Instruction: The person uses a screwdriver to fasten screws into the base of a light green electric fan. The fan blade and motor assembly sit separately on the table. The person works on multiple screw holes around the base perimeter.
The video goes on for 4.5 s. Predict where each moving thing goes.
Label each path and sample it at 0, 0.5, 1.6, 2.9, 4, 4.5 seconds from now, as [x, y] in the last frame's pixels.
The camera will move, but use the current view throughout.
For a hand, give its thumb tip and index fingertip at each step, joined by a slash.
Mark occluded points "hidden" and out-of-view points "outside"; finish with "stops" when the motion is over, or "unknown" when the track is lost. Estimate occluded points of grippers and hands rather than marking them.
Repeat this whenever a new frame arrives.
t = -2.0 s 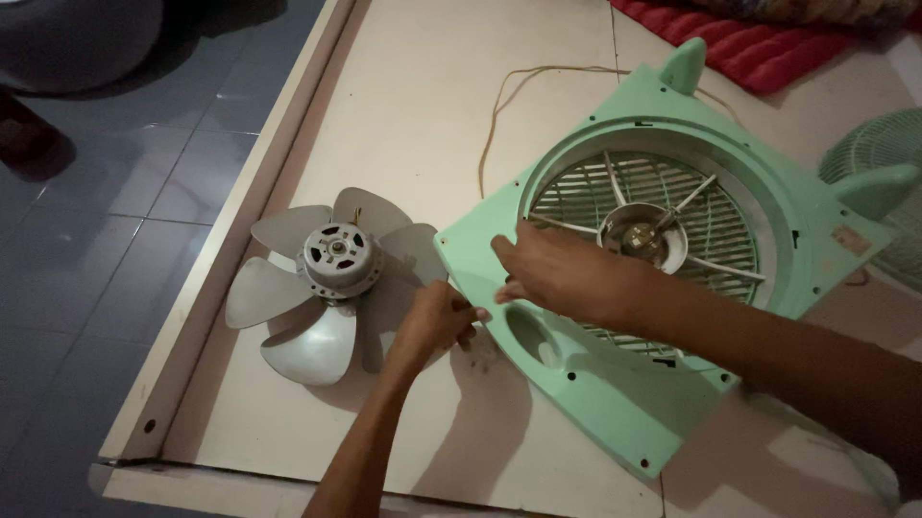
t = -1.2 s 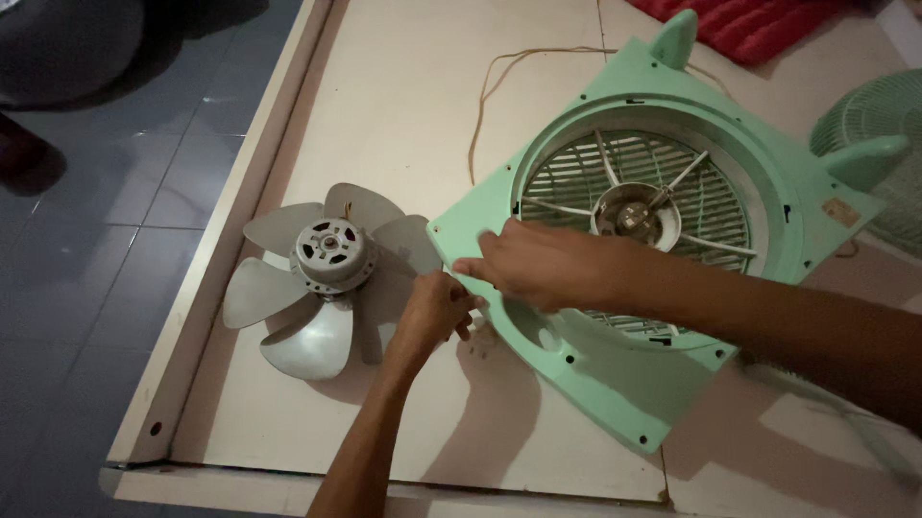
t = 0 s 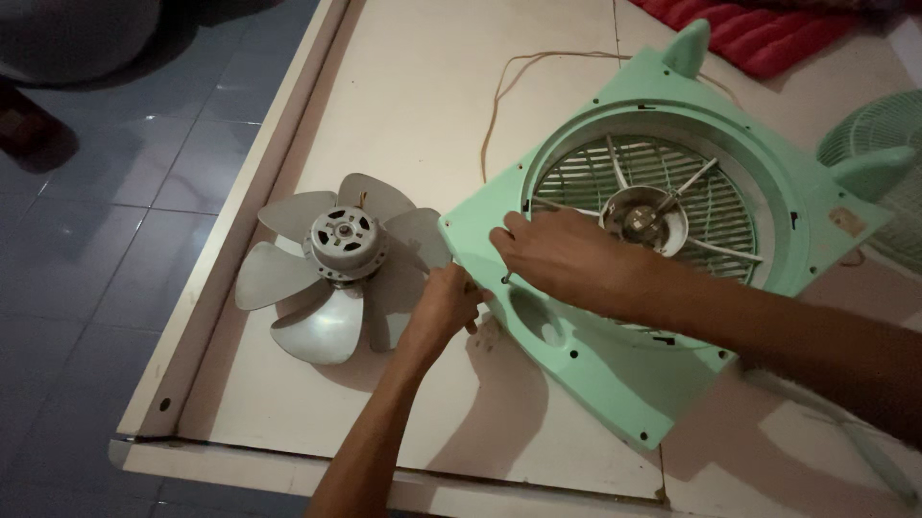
left hand: [490, 291]/[480, 294] [488, 290]/[483, 294] [484, 293]/[480, 296] [477, 311]/[475, 300] [478, 294]/[475, 297] [489, 288]/[485, 295]
right hand: [534, 262]/[527, 247] [505, 269]/[530, 263] [493, 297]/[503, 260] [530, 280]/[541, 257] [525, 264]/[550, 263] [522, 277]/[543, 262]

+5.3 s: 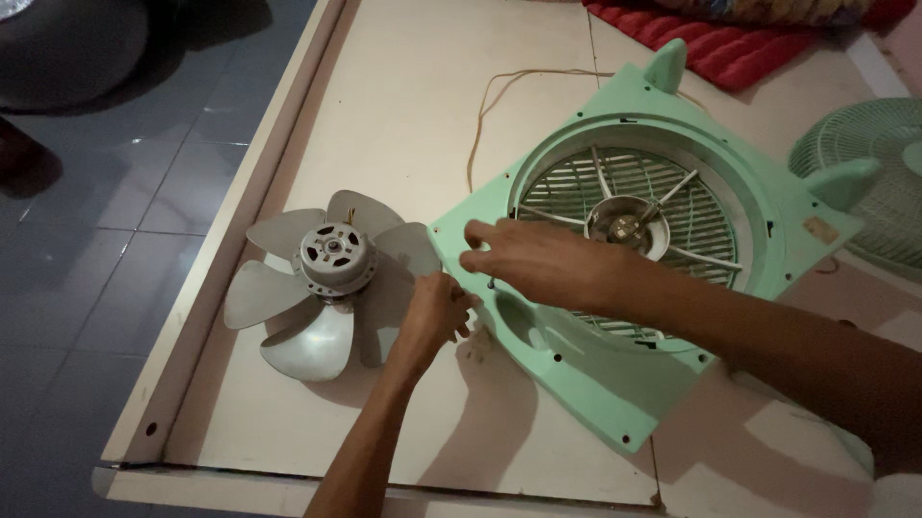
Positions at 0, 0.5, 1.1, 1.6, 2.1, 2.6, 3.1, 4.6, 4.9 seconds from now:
black-handled screwdriver: hidden hidden hidden [503, 263] [505, 256] [506, 263] [509, 276] hidden [496, 210]
left hand: [477, 299]/[467, 312] [475, 300]/[465, 314] [476, 298]/[466, 315] [475, 297]/[461, 315] [471, 298]/[468, 312] [471, 297]/[468, 309] [475, 295]/[469, 306] [475, 291]/[471, 303] [446, 264]/[419, 237]
right hand: [497, 276]/[479, 268] [492, 283]/[475, 268] [486, 298]/[498, 264] [515, 273]/[507, 263] [483, 295]/[476, 246] [492, 297]/[502, 261] [539, 287]/[540, 280] [494, 274]/[527, 258] [483, 215]/[508, 212]

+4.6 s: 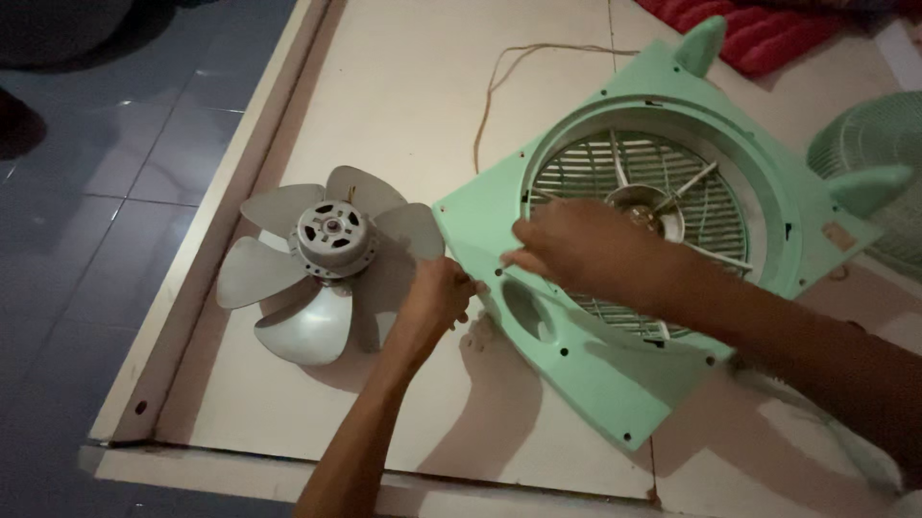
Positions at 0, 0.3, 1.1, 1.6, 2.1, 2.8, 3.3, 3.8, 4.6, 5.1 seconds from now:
light green fan housing: [644, 236] [633, 237] [645, 252] [665, 274] [679, 284] [715, 299] [694, 278] stops
black-handled screwdriver: hidden [513, 201] [576, 286] [672, 372] [736, 362] [713, 423] [694, 437] [694, 444] [710, 442] [686, 446]
left hand: [482, 282]/[476, 294] [453, 252]/[426, 221] [493, 308]/[444, 273] [522, 337]/[493, 323] [634, 436]/[631, 418] [626, 487]/[574, 405] [607, 459]/[558, 392] [596, 440]/[545, 355] [597, 444]/[551, 361] [595, 452]/[552, 367]
right hand: [506, 269]/[542, 253] [498, 206]/[524, 203] [577, 288]/[578, 271] [672, 388]/[676, 362] [734, 374]/[737, 344] [720, 405]/[725, 399] [689, 419]/[700, 415] [690, 432]/[703, 430] [704, 423]/[722, 426] [671, 433]/[690, 433]

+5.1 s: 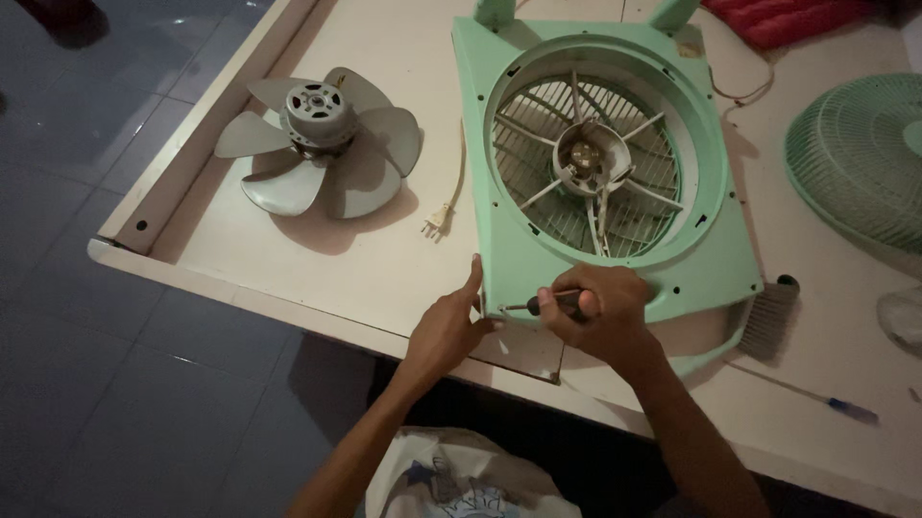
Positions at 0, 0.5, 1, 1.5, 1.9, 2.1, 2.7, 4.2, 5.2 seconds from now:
black-handled screwdriver: [552, 304] [555, 302] [540, 296] [530, 291] [518, 303] [511, 305] [514, 299] [512, 305] [516, 295]
right hand: [542, 291]/[558, 294] [552, 287]/[566, 294] [527, 309]/[544, 294] [515, 307]/[566, 313] [517, 322]/[537, 306] [525, 325]/[519, 308] [508, 307]/[558, 303] [531, 320]/[519, 307] [509, 303]/[548, 302]

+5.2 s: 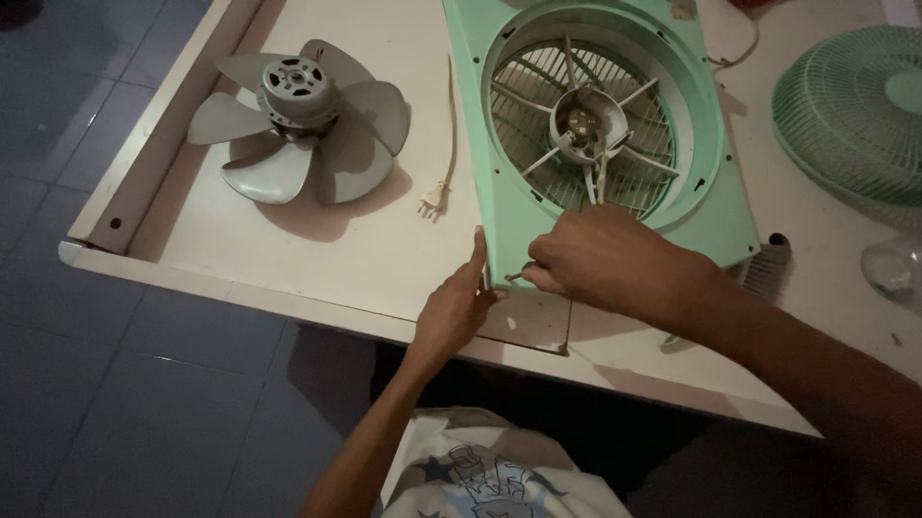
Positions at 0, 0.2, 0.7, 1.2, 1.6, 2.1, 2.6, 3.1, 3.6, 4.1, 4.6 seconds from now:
right hand: [528, 278]/[566, 274] [542, 288]/[537, 274] [542, 279]/[538, 261] [530, 283]/[535, 266] [529, 276]/[570, 282] [529, 291]/[548, 277] [546, 291]/[551, 282] [541, 288]/[560, 275] [541, 291]/[560, 290] [530, 290]/[542, 289] [519, 286]/[522, 277]

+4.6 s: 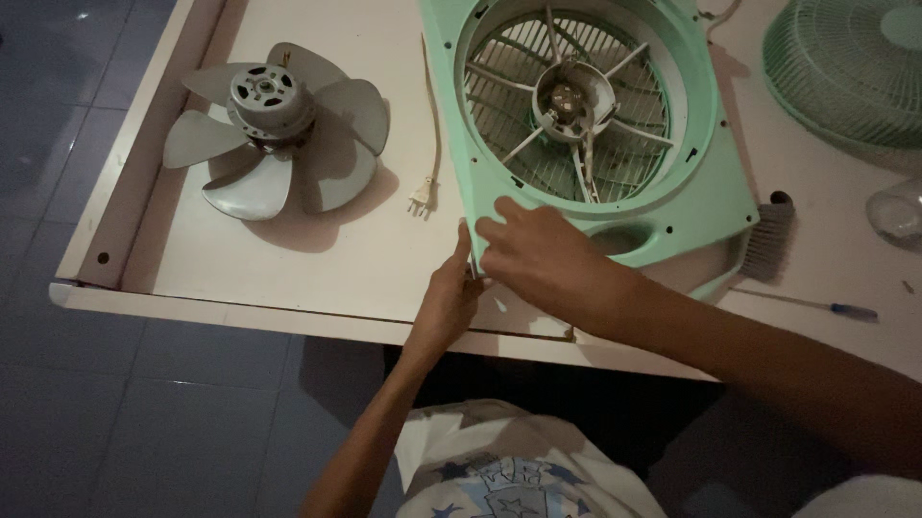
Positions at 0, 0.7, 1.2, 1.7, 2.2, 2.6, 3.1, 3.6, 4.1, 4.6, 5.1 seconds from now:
left hand: [483, 282]/[459, 222] [478, 274]/[473, 230] [483, 267]/[480, 239] [482, 270]/[463, 235] stops
right hand: [507, 277]/[509, 268] [499, 279]/[521, 255] [495, 273]/[518, 248] [498, 269]/[530, 256] [493, 269]/[520, 254] [526, 284]/[509, 264] [492, 278]/[506, 233] [526, 276]/[510, 245] [498, 265]/[478, 248] [505, 268]/[504, 258] [487, 277]/[517, 256]

